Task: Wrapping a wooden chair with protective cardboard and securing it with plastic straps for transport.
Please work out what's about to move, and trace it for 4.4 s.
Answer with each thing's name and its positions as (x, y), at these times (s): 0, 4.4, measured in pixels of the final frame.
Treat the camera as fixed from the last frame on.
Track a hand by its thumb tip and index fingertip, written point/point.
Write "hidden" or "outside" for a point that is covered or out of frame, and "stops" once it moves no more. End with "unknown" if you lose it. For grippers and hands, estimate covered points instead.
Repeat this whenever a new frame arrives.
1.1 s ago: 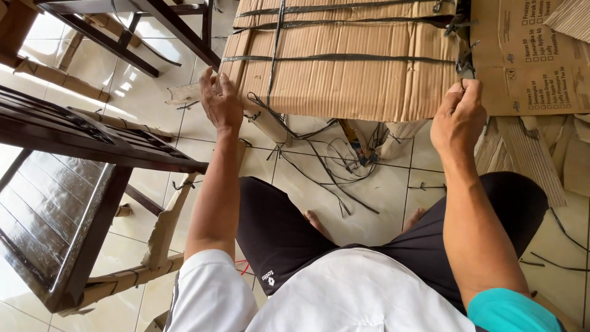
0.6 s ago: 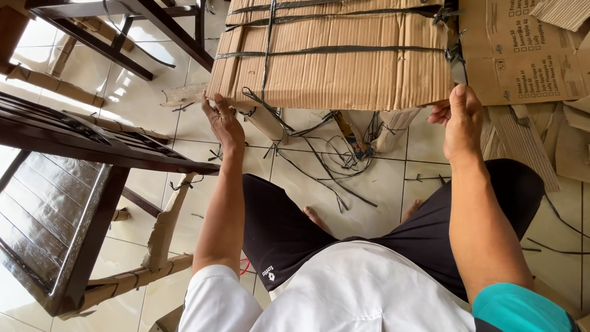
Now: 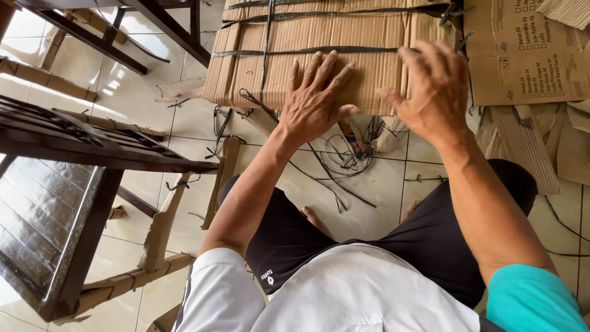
left hand: (354, 112)/(350, 63) (372, 108)/(373, 62)
right hand: (383, 87)/(408, 50) outside

